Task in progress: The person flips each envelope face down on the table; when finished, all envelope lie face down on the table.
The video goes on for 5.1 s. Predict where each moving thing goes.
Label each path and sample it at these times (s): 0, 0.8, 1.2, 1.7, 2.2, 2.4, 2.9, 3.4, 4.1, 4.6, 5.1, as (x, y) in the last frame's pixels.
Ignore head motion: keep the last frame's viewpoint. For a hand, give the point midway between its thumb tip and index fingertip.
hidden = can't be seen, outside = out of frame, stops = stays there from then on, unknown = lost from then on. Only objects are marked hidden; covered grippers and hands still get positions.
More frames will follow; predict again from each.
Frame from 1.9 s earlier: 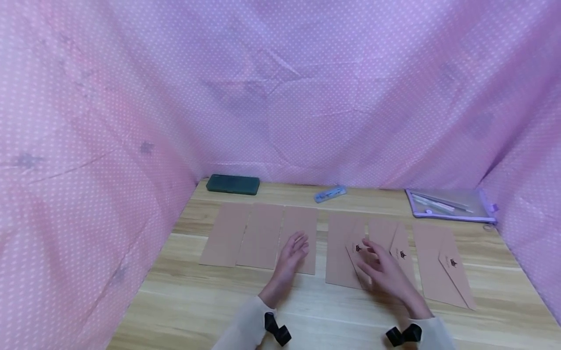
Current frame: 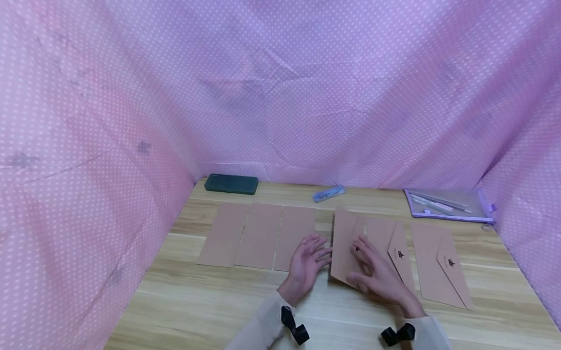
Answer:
brown paper envelope: (349, 248) (351, 249) (355, 247) (357, 247) (361, 250) (361, 251) (365, 251) (364, 249) (352, 241) (343, 240) (338, 242)
left hand: (315, 241) (331, 243) (338, 248) (334, 253) (334, 257) (335, 258) (338, 265) (345, 277) (335, 269) (326, 269) (321, 270)
right hand: (351, 261) (358, 248) (361, 247) (365, 245) (369, 245) (368, 249) (375, 252) (374, 252) (368, 251) (364, 266) (358, 267)

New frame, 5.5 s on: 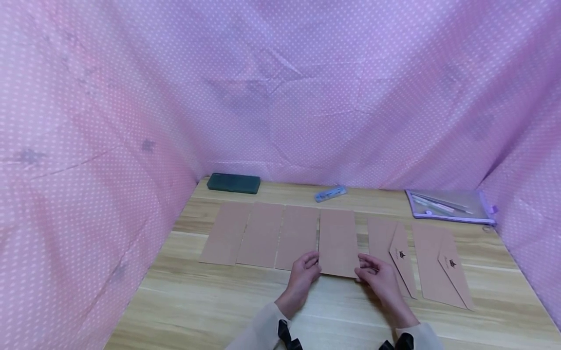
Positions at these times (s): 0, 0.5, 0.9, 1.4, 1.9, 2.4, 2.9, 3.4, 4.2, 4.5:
left hand: (319, 263) (318, 258) (316, 257) (314, 255) (312, 252) (336, 243) (363, 251) (373, 258) (360, 249) (361, 248)
right hand: (358, 266) (358, 265) (358, 265) (357, 265) (359, 263) (393, 248) (412, 264) (404, 275) stops

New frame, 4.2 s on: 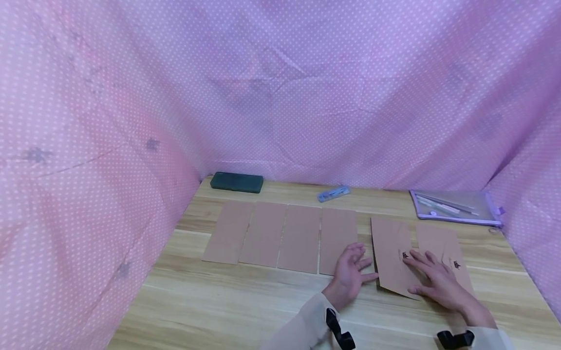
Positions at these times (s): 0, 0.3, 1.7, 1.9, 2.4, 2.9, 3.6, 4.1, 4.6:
brown paper envelope: (394, 256) (396, 256) (397, 252) (398, 253) (403, 257) (406, 259) (403, 257) (400, 254) (388, 243)
left hand: (363, 250) (364, 249) (381, 254) (380, 259) (382, 267) (383, 271) (388, 279) (384, 277) (375, 269)
right hand: (408, 277) (407, 275) (406, 239) (412, 240) (416, 246) (416, 256) (412, 255) (410, 252) (412, 259)

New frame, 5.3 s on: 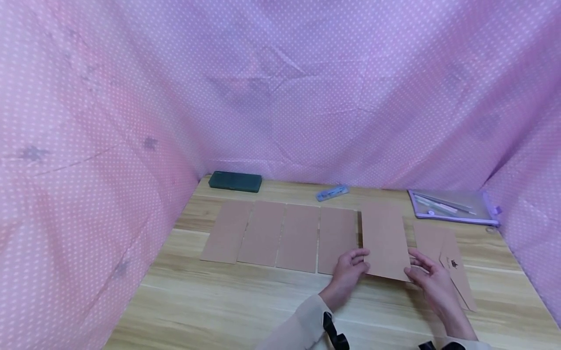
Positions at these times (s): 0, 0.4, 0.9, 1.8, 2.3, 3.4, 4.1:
left hand: (371, 261) (369, 255) (369, 256) (373, 253) (411, 261) (435, 276) (416, 264)
right hand: (408, 262) (404, 264) (404, 265) (417, 263) (465, 264) (459, 280) (457, 280)

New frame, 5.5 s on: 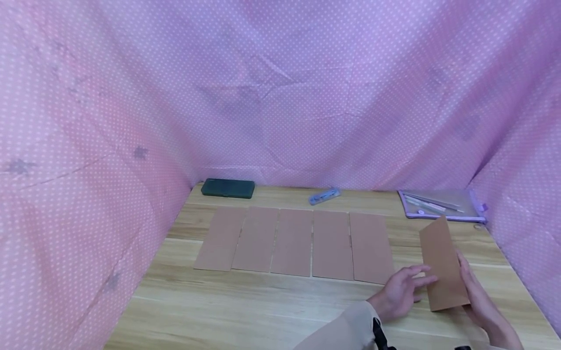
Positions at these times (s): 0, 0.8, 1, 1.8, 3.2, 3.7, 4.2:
brown paper envelope: (444, 264) (443, 264) (446, 265) (453, 262) (424, 252) (421, 252) (418, 253)
left hand: (430, 273) (434, 286) (435, 289) (433, 290) (415, 269) stops
right hand: (464, 260) (454, 261) (456, 263) (467, 263) (456, 276) (452, 275) (441, 272)

